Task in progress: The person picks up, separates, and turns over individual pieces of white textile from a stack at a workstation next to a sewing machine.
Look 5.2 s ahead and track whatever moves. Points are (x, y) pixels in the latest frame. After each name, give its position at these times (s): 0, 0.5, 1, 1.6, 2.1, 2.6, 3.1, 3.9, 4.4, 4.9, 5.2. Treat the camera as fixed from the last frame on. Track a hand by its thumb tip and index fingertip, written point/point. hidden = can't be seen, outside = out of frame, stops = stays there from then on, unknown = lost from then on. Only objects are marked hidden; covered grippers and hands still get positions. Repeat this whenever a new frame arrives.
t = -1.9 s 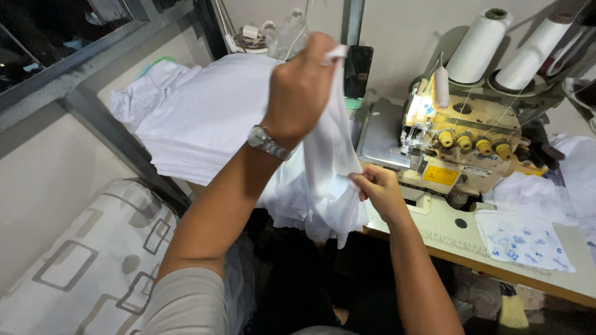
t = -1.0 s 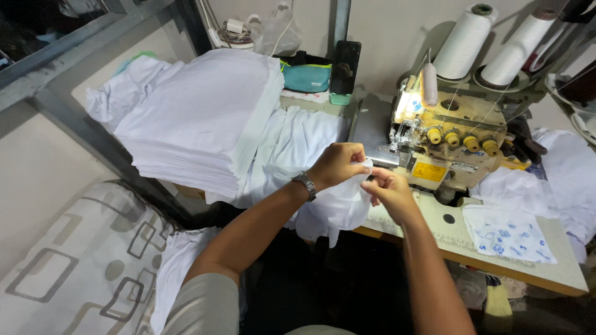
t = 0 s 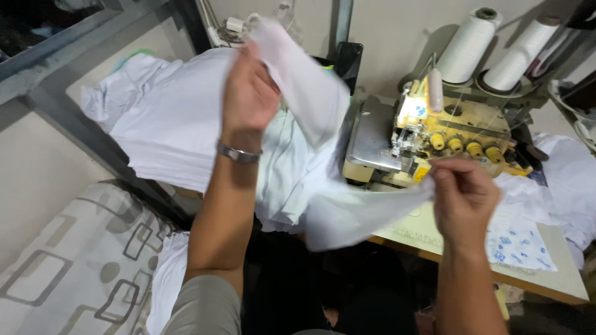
white fabric piece: (359, 216) (420, 257) (345, 233) (347, 218) (351, 223) (349, 219) (351, 224) (338, 216) (295, 204) (310, 232) (309, 205)
white fabric piece: (305, 93) (289, 104) (294, 153) stops
left hand: (263, 50)/(268, 45) outside (363, 138)/(369, 136) (359, 163)/(364, 161) (366, 176)/(365, 168) (350, 167)/(350, 164) (358, 177)/(360, 169) (358, 155)/(355, 155) (361, 104)/(362, 100) (360, 143)/(360, 139) (356, 126)/(356, 126)
right hand: (434, 169)/(434, 165) (414, 178)/(414, 175) (358, 143)/(363, 135) (362, 160)/(375, 159) (363, 168)/(370, 170) (363, 183)/(362, 182) (364, 176)/(367, 174) (343, 192)/(351, 185) (310, 230)/(317, 229) (320, 197)/(326, 186) (319, 224)/(326, 215)

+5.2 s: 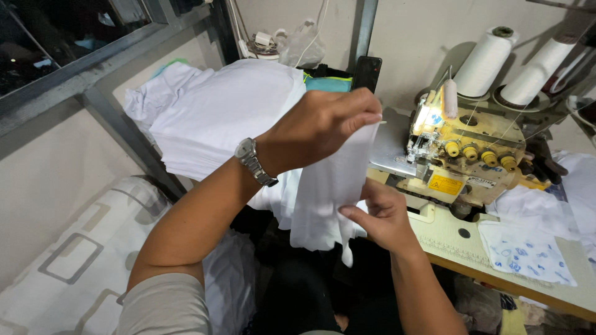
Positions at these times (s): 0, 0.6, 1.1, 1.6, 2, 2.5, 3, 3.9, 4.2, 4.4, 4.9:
white fabric piece: (331, 191) (333, 185) (345, 182) (359, 206) (365, 198) (360, 205) (361, 199) (360, 206) (362, 212) (364, 209) (358, 202)
left hand: (377, 117)/(376, 118) (319, 59)/(321, 64) (295, 92)/(299, 94) (382, 88)/(391, 91) (409, 154)/(405, 159) (405, 153)/(406, 153) (407, 152)/(408, 152) (403, 154)/(404, 155) (401, 157)/(401, 154) (399, 160)/(396, 154) (400, 180)/(400, 167)
right hand: (338, 213)/(344, 205) (380, 204)/(382, 203) (394, 209)/(394, 213) (389, 234)/(393, 239) (397, 247)/(398, 240) (388, 196)/(402, 194) (386, 194)/(394, 195) (401, 201)/(409, 197) (394, 203)/(403, 198) (393, 207)/(402, 200) (393, 213)/(401, 208)

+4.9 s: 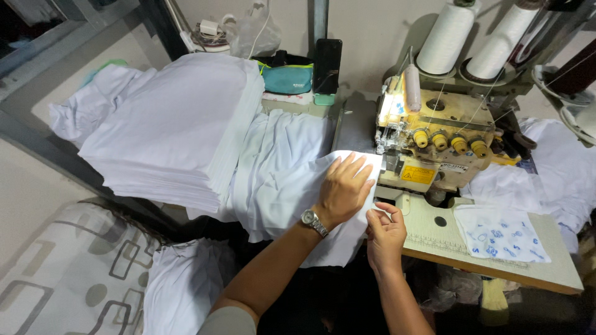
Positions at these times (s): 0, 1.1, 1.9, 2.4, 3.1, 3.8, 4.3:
white fabric piece: (333, 207) (339, 208) (326, 216) (326, 207) (325, 200) (319, 201) (316, 201)
left hand: (375, 181)/(373, 165) (375, 177)/(361, 134) (294, 162)/(287, 144) (325, 311)/(327, 286) (336, 222)/(338, 216) (323, 224)/(321, 216) (320, 231)/(318, 224)
right hand: (371, 212)/(379, 206) (364, 217)/(375, 202) (338, 268)/(332, 264) (327, 279)/(320, 276) (344, 231)/(349, 217) (319, 251)/(320, 253) (321, 235)/(323, 233)

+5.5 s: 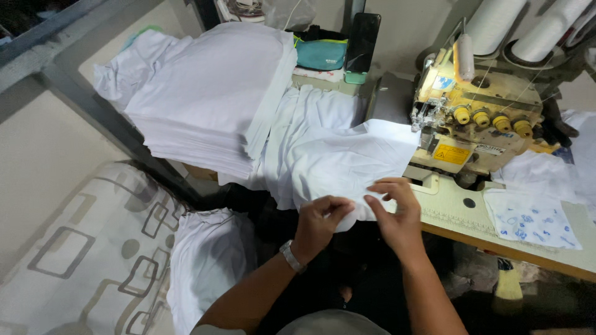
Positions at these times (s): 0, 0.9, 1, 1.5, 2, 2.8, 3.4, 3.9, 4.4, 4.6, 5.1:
white fabric piece: (352, 167) (353, 188) (353, 187) (356, 189) (356, 190) (358, 191) (366, 171) (370, 177) (372, 174) stops
left hand: (353, 206)/(352, 202) (365, 288)/(350, 291) (365, 287)/(352, 290) (367, 289)/(355, 292) (366, 289)/(356, 291) (358, 293)/(358, 294) (365, 179)/(368, 178) (392, 136)/(391, 134) stops
right hand: (365, 195)/(372, 192) (380, 221)/(391, 215) (378, 222)/(385, 221) (385, 222)/(388, 223) (391, 218)/(392, 216) (395, 218)/(401, 216) (388, 222)/(388, 219) (393, 220)/(390, 220) stops

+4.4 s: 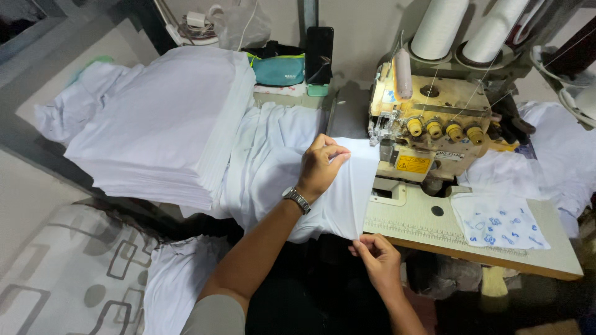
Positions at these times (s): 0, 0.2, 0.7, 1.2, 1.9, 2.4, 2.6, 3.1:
white fabric piece: (333, 195) (335, 195) (335, 194) (335, 193) (333, 188) (327, 180) (325, 177) (323, 170)
left hand: (347, 154)/(347, 152) (348, 154)/(348, 153) (349, 154)/(349, 153) (350, 153)/(349, 152) (352, 148)/(342, 148) (357, 153)/(348, 148) (357, 156)/(345, 152) (352, 151)/(348, 138)
right hand: (356, 241)/(356, 242) (356, 243)/(355, 244) (356, 246)/(355, 247) (357, 247)/(354, 247) (358, 236)/(358, 236) (361, 218)/(361, 220) (363, 210)/(363, 212) (366, 191)/(368, 189)

